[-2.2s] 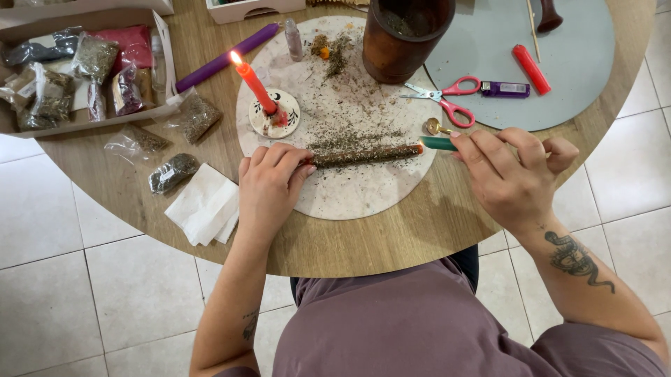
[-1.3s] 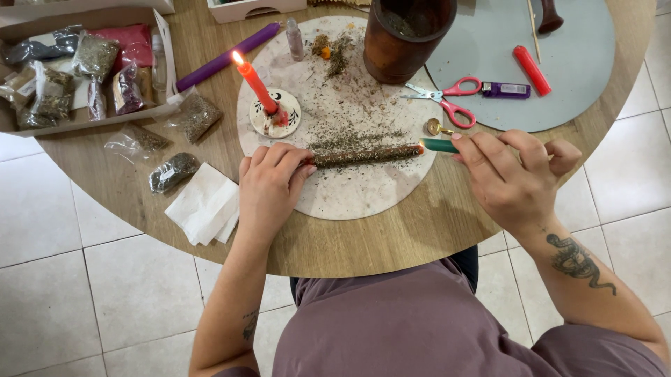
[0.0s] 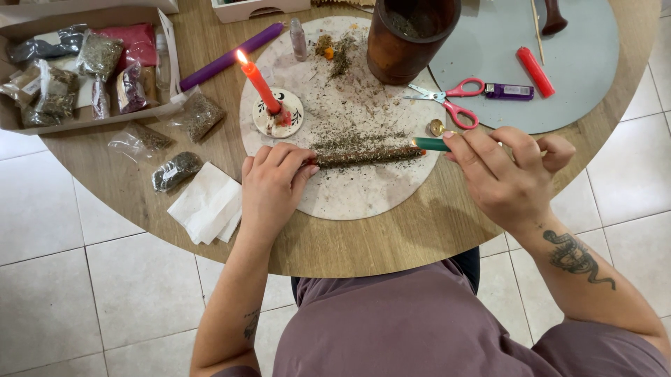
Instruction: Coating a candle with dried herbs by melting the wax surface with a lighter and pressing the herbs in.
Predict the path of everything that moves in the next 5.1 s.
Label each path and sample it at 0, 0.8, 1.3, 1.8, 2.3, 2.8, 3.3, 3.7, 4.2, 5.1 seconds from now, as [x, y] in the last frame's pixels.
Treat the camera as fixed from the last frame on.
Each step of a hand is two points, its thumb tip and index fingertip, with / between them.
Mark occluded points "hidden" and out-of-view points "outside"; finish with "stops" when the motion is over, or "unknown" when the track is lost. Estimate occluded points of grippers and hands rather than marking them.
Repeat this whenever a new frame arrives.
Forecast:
green candle: [439, 145] [442, 146] [448, 152] [414, 143] [433, 147] [430, 148] [425, 147] [426, 147] [422, 147] [418, 147]
left hand: [314, 166]/[310, 157] [316, 169]/[312, 160] [323, 168]/[321, 157] [302, 176]/[295, 167] [318, 166]/[313, 158] stops
right hand: [450, 139]/[448, 135] [453, 144]/[449, 137] [458, 155]/[460, 142] [426, 137]/[429, 134] [445, 143]/[447, 138] [442, 144]/[445, 141] [438, 144]/[444, 143] [438, 143]/[441, 140] [434, 144]/[441, 142] [428, 144]/[433, 138]

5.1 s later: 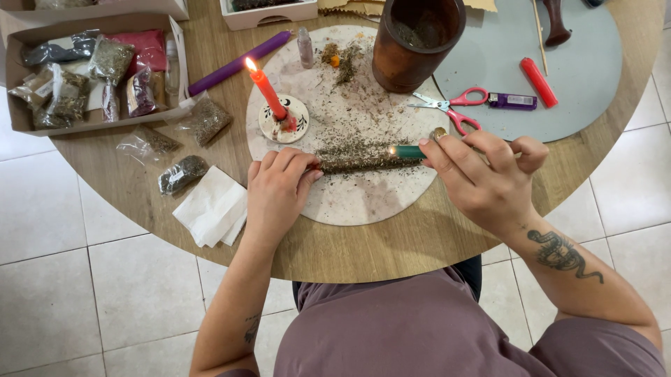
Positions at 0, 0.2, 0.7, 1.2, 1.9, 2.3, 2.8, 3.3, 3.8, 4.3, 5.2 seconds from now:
green candle: [416, 152] [418, 153] [414, 153] [411, 153] [406, 153] [403, 152] [400, 152] [398, 153] [396, 154] [394, 153] [390, 154]
right hand: [426, 149]/[431, 143] [429, 149]/[433, 146] [426, 148]/[429, 147] [425, 148]/[428, 147] [421, 148]/[421, 146] [418, 147]/[418, 145] [416, 148]/[416, 146] [414, 150]/[413, 144] [410, 147]/[413, 147] [406, 147]/[410, 146] [402, 151]/[405, 145]

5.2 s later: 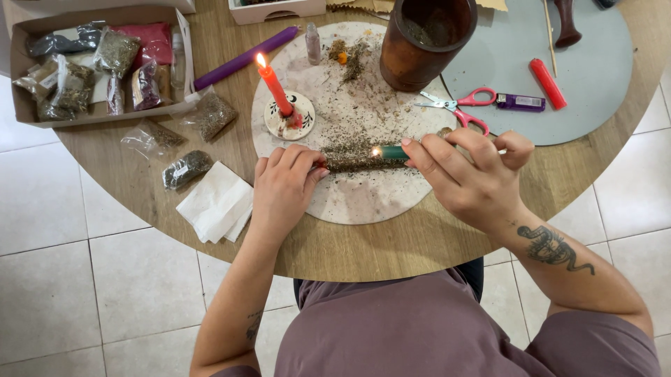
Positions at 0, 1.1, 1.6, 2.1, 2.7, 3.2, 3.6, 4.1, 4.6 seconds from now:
green candle: [399, 153] [389, 155] [389, 152] [387, 151] [386, 151] [382, 153] [376, 153] [377, 152] [368, 153]
right hand: [412, 151]/[414, 144] [402, 150]/[406, 145] [402, 147]/[406, 146] [403, 146]/[406, 144] [399, 144]/[403, 144] [395, 148]/[398, 143] [392, 145]/[394, 144] [390, 144]/[395, 143] [383, 144]/[386, 143]

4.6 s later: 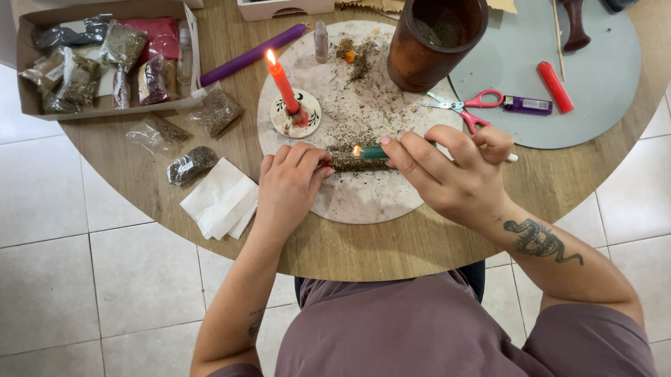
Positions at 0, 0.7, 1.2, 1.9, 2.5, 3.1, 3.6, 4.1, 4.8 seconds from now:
green candle: [379, 152] [373, 153] [378, 153] [365, 153] [361, 151] [355, 153] [349, 154] [373, 155] [342, 158]
left hand: [331, 166]/[323, 158] [331, 166]/[323, 159] [331, 166]/[323, 158] [332, 167]/[322, 160] [332, 167]/[321, 159] [331, 167]/[321, 159] [330, 167]/[321, 161] [349, 169]/[344, 160] [327, 170]/[316, 162]
right hand: [394, 143]/[396, 142] [387, 144]/[390, 145] [391, 145]/[397, 143] [381, 143]/[382, 143] [376, 139]/[377, 141] [368, 145]/[372, 144] [365, 141]/[366, 143] [375, 155]/[380, 145] [352, 144]/[348, 147]

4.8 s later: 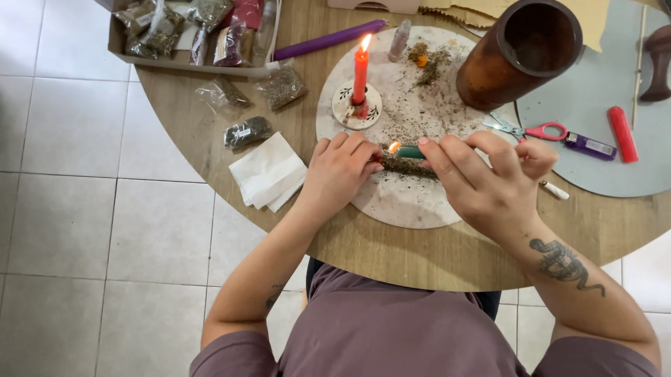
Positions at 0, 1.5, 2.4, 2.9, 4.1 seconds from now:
green candle: [416, 153] [447, 154] [466, 160] [482, 162] [506, 168]
right hand: [430, 142]/[425, 144] [456, 149]/[458, 145] [473, 156]/[475, 152] [488, 158]/[491, 156] [525, 162]/[516, 162]

